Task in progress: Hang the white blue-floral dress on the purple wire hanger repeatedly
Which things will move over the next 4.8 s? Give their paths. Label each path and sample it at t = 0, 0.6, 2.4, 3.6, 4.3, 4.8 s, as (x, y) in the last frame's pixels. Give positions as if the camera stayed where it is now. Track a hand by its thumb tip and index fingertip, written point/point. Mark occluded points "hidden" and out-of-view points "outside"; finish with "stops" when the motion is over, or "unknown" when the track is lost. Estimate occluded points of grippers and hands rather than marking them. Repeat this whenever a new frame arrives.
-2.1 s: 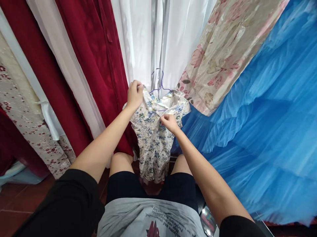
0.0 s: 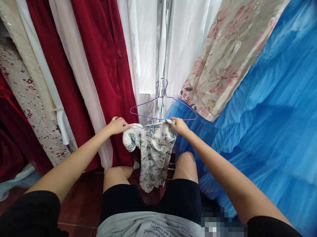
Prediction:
white blue-floral dress: (154, 149) (153, 140) (160, 141) hidden (153, 145) (156, 142)
purple wire hanger: (164, 107) (164, 107) (163, 99) hidden hidden (158, 101)
left hand: (134, 127)/(127, 129) (122, 112)/(123, 114) (130, 105)/(131, 108) unknown

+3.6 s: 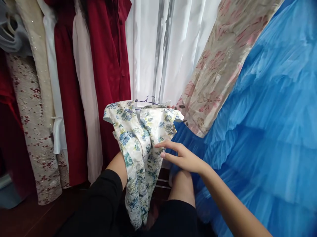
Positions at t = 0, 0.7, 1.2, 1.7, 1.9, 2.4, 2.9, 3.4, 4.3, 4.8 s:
white blue-floral dress: hidden (145, 157) (149, 154) (153, 152) (151, 151) (153, 151) (151, 143) (153, 167) (158, 157) (150, 154)
right hand: (161, 155)/(154, 147) (158, 145)/(157, 154) (151, 152)/(152, 156) (157, 141)/(158, 144) (157, 122)/(156, 125) (160, 120)/(160, 122) (156, 134)/(157, 137) (161, 157)/(161, 154) (176, 121)/(178, 122) (168, 122)/(167, 120)

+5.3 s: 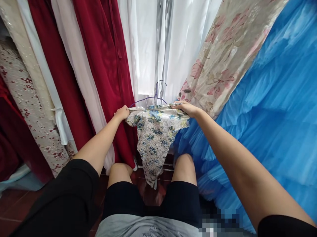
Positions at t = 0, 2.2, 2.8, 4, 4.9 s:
white blue-floral dress: (156, 137) (156, 129) (157, 127) (163, 129) (159, 128)
purple wire hanger: (156, 102) (160, 78) (154, 92) (161, 99) (161, 99)
left hand: (130, 110)/(129, 110) (123, 114)/(139, 116) (138, 139)/(137, 135) (162, 149)/(163, 148) (164, 106)/(165, 106)
right hand: (170, 107)/(172, 107) (188, 98)/(189, 104) (186, 107)/(187, 112) (165, 146)/(167, 150) (168, 107)/(169, 110)

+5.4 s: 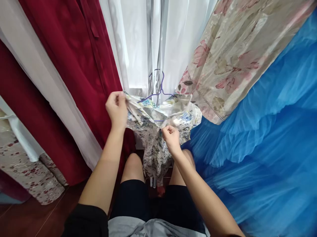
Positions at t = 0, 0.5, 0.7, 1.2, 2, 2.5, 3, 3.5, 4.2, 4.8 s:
white blue-floral dress: (158, 132) (165, 146) (176, 148) (177, 180) (147, 143) (149, 143) (161, 139) (155, 141) hidden hidden
left hand: (122, 92)/(125, 96) (140, 131)/(141, 135) (163, 135)/(166, 137) (165, 191)/(172, 188) (119, 110)/(124, 107) (140, 102)/(141, 98) (128, 101)/(126, 102) (115, 112)/(117, 112) unknown
right hand: (163, 129)/(165, 133) (181, 147)/(182, 150) (168, 154)/(174, 143) (177, 172)/(174, 172) (169, 124)/(165, 122) (175, 131)/(171, 114) (191, 108)/(188, 110) (200, 106)/(189, 110) outside/(166, 181) (181, 179)/(172, 177)

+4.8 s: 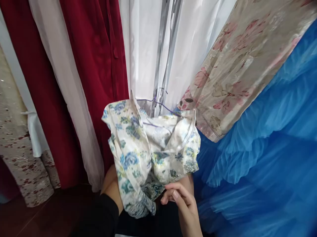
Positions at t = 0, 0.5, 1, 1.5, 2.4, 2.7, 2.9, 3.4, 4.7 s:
white blue-floral dress: hidden (144, 150) (144, 155) (149, 148) (146, 142) (147, 145) (156, 159) (154, 191) (149, 143)
right hand: (173, 191)/(165, 189) (153, 159)/(152, 165) (155, 167)/(157, 177) (151, 149)/(150, 155) (154, 130)/(155, 135) (152, 142)/(153, 147) (167, 154)/(167, 159) (165, 174)/(159, 166) (168, 116)/(168, 116)

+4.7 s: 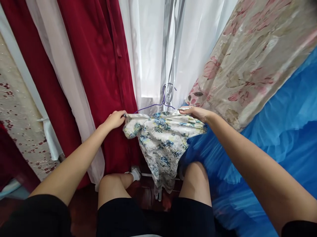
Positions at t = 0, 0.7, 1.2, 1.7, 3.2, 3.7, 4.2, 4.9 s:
white blue-floral dress: (161, 142) (166, 139) (110, 186) (170, 151) (174, 143) (170, 141) (170, 144) (181, 152)
purple wire hanger: (162, 109) (163, 101) (122, 142) (182, 109) (176, 105) stops
left hand: (127, 117)/(127, 117) (145, 107)/(143, 107) (141, 106)/(145, 127) (135, 125)/(145, 127) (173, 168)/(173, 167) (176, 179)/(182, 176) (178, 113)/(180, 116) (154, 147)/(154, 148)
right hand: (180, 113)/(179, 112) (203, 99)/(200, 106) (165, 137)/(163, 133) (214, 122)/(212, 125) (176, 166)/(178, 177) (183, 112)/(182, 115) (179, 120)/(182, 126) (197, 160)/(195, 162)

